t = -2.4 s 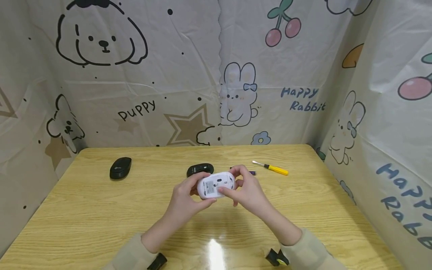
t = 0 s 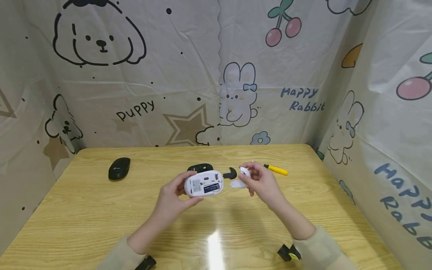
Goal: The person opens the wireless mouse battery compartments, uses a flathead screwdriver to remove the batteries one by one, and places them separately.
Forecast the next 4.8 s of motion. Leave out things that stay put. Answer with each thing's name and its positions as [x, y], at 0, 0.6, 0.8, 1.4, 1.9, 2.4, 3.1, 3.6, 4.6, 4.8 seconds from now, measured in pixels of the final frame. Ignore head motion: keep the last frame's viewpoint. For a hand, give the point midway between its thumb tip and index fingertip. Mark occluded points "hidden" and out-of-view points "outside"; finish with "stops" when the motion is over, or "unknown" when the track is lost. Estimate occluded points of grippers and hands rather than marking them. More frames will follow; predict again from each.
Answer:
white wireless mouse: [204, 184] [196, 184] [193, 183] [193, 184] [194, 185] [194, 185] [193, 184] [193, 184] [190, 185] [189, 185]
white battery cover: [242, 179] [239, 184] [237, 185] [236, 189] [234, 192] stops
dark blue AA battery: [211, 187] [203, 187] [200, 186] [201, 188] [201, 189] [200, 188] [200, 188] [199, 188] [197, 189] [195, 189]
left hand: [200, 185] [191, 184] [189, 184] [189, 184] [190, 185] [189, 185] [189, 184] [188, 184] stops
right hand: [238, 172] [237, 176] [235, 177] [235, 181] [232, 184] [232, 185] [233, 184] [241, 178] [262, 161] [265, 160]

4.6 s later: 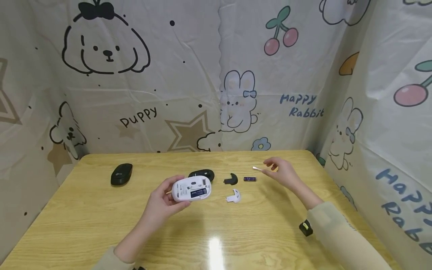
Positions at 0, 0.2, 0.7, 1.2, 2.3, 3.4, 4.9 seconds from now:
yellow-handled flathead screwdriver: [269, 172] [269, 172] [269, 172] [271, 173] [272, 171] [267, 165] [257, 165]
right hand: [262, 166] [266, 165] [272, 166] [273, 172] [274, 172] [266, 165] [258, 167]

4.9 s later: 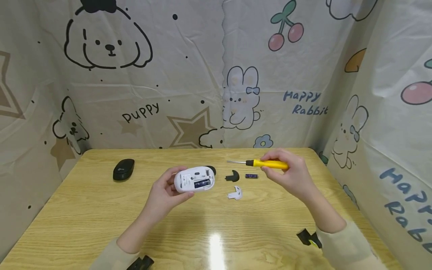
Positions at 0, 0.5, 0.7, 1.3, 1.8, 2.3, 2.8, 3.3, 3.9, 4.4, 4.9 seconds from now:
white wireless mouse: [194, 179] [195, 178] [195, 178] [196, 179] [196, 180] [197, 180] [196, 180] [197, 181] [196, 179] [197, 177] [204, 182]
yellow-handled flathead screwdriver: [261, 164] [249, 173] [245, 177] [241, 179] [239, 179] [239, 179] [242, 178] [245, 177] [242, 177] [241, 176] [235, 179]
right hand: [261, 165] [249, 175] [246, 177] [242, 179] [239, 181] [240, 181] [243, 178] [245, 178] [242, 178] [242, 177] [237, 180]

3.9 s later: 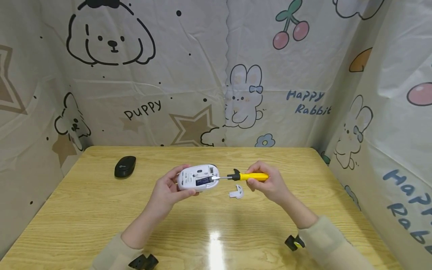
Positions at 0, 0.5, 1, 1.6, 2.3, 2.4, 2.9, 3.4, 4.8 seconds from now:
yellow-handled flathead screwdriver: [244, 176] [244, 176] [238, 178] [240, 177] [248, 173] [249, 171] [263, 159] [267, 157] [271, 162]
dark blue AA battery: [204, 181] [204, 178] [212, 184] [209, 182] [207, 183] [206, 184] [203, 186] stops
right hand: [245, 177] [244, 177] [239, 179] [242, 177] [250, 173] [252, 172] [265, 160] [269, 157] [272, 160]

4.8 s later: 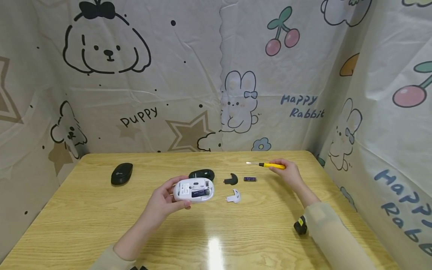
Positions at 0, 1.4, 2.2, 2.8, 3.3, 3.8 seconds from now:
yellow-handled flathead screwdriver: [267, 165] [267, 172] stops

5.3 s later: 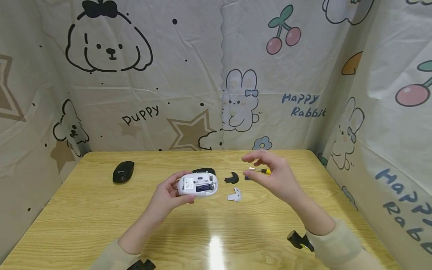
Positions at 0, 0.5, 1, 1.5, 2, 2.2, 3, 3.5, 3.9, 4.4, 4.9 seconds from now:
dark blue AA battery: [205, 187] [207, 187] [209, 187] [210, 187] [211, 188] [211, 188] [213, 187] [220, 181] [228, 179] [235, 179] [246, 178]
right hand: [243, 166] [231, 175] [223, 180] [217, 185] [216, 187] [216, 187] [219, 185] [227, 181] [234, 179] [243, 178] [252, 177]

